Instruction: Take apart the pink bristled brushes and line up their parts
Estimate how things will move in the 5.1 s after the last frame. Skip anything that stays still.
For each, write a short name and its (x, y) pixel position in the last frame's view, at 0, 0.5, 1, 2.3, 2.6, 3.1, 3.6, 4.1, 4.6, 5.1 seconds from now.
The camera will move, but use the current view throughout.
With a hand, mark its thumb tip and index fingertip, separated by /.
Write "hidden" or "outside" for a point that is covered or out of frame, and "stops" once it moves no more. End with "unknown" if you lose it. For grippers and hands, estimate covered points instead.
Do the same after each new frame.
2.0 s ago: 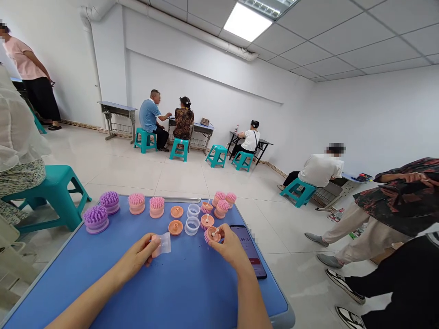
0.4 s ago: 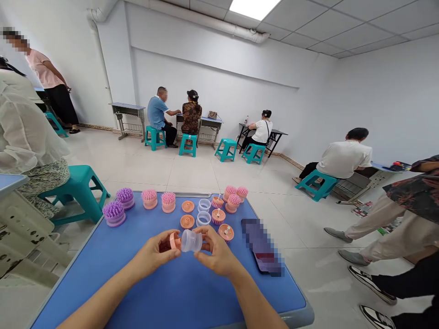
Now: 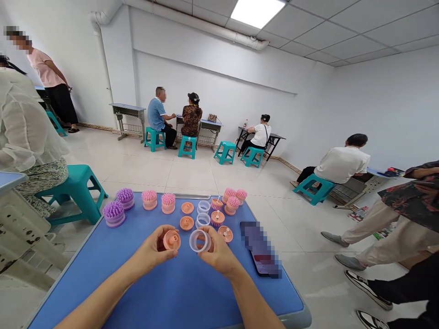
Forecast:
peach round brush cap: (171, 240) (171, 237) (170, 237) (183, 242) (183, 241) (184, 238) stops
pink bristled brush head: (233, 203) (233, 203) (233, 203) (233, 203) (233, 203) (233, 203) (233, 203) (233, 200) (256, 200) (229, 221)
clear plastic brush cup: hidden hidden hidden hidden hidden hidden hidden hidden (249, 203) (210, 221)
peach round brush cap: hidden hidden hidden hidden hidden hidden hidden hidden (245, 205) (200, 221)
left hand: (178, 250)/(176, 232) (177, 242)/(174, 227) (177, 242)/(173, 228) (180, 248)/(179, 232) (168, 228)/(166, 222) (164, 228)/(163, 222) (168, 231)/(162, 239) (167, 233)/(165, 234) (169, 233)/(167, 234) (170, 235)/(168, 233)
right hand: (199, 254)/(195, 234) (199, 243)/(201, 228) (199, 247)/(203, 238) (187, 250)/(182, 255) (188, 247)/(186, 252) (186, 249)/(185, 247) (239, 199)/(242, 193) (228, 203)/(236, 194) (249, 199)/(258, 193) (217, 230)/(219, 202)

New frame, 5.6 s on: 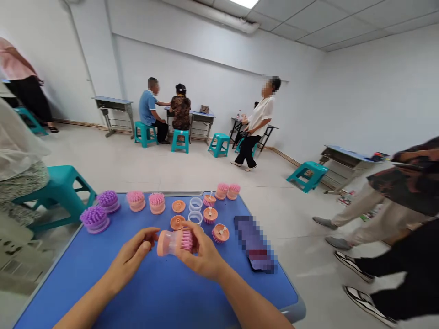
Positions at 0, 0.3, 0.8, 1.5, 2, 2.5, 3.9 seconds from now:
pink bristled brush head: (185, 240) (185, 240) (177, 247) (175, 250) (174, 250) (177, 251) (185, 259)
clear plastic brush cup: (173, 242) (171, 242) (165, 252) (164, 254) (162, 253) (165, 253) (171, 260)
peach round brush cap: (163, 243) (161, 243) (154, 256) (154, 258) (152, 256) (155, 256) (158, 256)
left hand: (149, 239)/(159, 231) (158, 257)/(160, 225) (165, 262)/(169, 243) (166, 260)/(164, 246) (165, 257)/(163, 246) (167, 258)/(165, 246) (167, 251)/(170, 249)
right hand: (176, 254)/(178, 226) (176, 252)/(177, 228) (170, 259)/(170, 237) (169, 258)/(166, 247) (173, 257)/(168, 242) (172, 268)/(169, 235) (189, 257)/(168, 251)

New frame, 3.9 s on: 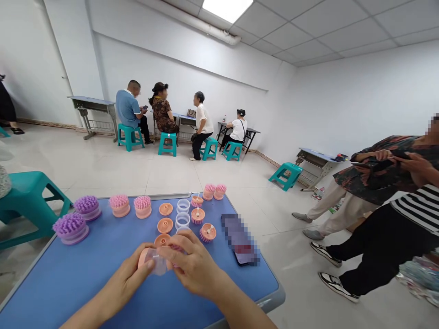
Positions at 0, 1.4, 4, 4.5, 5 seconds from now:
pink bristled brush head: (173, 259) (211, 254) stops
right hand: (177, 258)/(155, 253) (208, 260)/(216, 238) unknown

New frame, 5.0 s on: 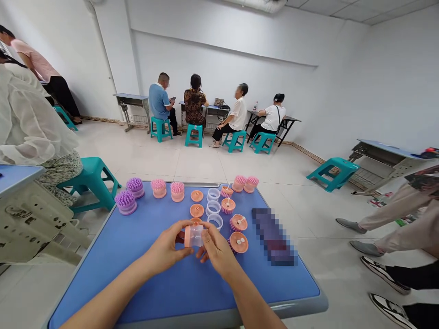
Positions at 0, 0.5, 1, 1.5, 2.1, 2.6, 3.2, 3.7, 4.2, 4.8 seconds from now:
clear plastic brush cup: (197, 236) (196, 233) (197, 235) (198, 238) (199, 241) (214, 242) (216, 242) stops
peach round brush cap: (188, 236) (186, 234) (188, 235) (189, 237) (183, 234) (183, 236) (184, 239) (186, 242) (195, 243) (190, 255)
left hand: (192, 250)/(195, 226) (193, 242)/(194, 229) (194, 250)/(196, 224) (193, 249)/(197, 229) (189, 243)/(191, 235) (190, 246)/(190, 237) (188, 249)/(191, 235) (192, 256)/(193, 240) (198, 262)/(201, 234) (187, 263)/(195, 251)
right hand: (202, 228)/(196, 224) (197, 249)/(198, 221) (199, 239)/(196, 224) (198, 247)/(194, 228) (205, 252)/(190, 226) (213, 246)/(213, 229) (215, 246)/(217, 228) (216, 245)/(221, 226) (207, 261)/(200, 253) (203, 262)/(193, 266)

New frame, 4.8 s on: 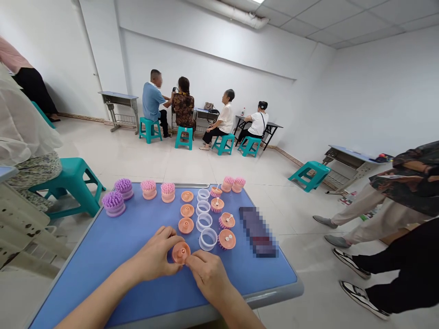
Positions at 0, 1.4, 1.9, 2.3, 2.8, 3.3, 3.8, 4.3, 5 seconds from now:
pink bristled brush head: (239, 182) (239, 182) (239, 182) (241, 183) (223, 209) (183, 224) (180, 226) (181, 228) (176, 230)
clear brush cup with peach cap: hidden hidden hidden (238, 190) (203, 211) (165, 233) (163, 230) stops
left hand: (178, 262)/(185, 250) (181, 232)/(181, 224) unknown
right hand: (193, 259)/(184, 264) (232, 238)/(225, 234) (237, 184)/(238, 172) (238, 184)/(241, 175) (213, 207)/(210, 200) (172, 224)/(171, 226) (171, 235)/(171, 214) (174, 240)/(170, 219) (172, 240)/(166, 215)

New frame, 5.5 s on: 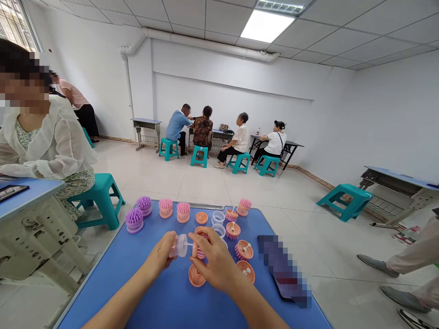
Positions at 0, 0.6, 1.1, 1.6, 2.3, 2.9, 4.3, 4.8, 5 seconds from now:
pink bristled brush head: (198, 249) (270, 272) (263, 309) (258, 299) stops
clear brush cup with peach cap: (178, 246) (178, 240) (178, 240) (179, 240) (196, 266) (204, 288) (205, 288) (204, 292) (203, 296)
right hand: (196, 256)/(187, 236) (274, 283)/(272, 261) (263, 317)/(270, 296) (258, 307)/(262, 290) (244, 319)/(241, 297) (206, 309)/(207, 279) (205, 309)/(208, 272) (208, 312)/(204, 272) (201, 315)/(202, 278)

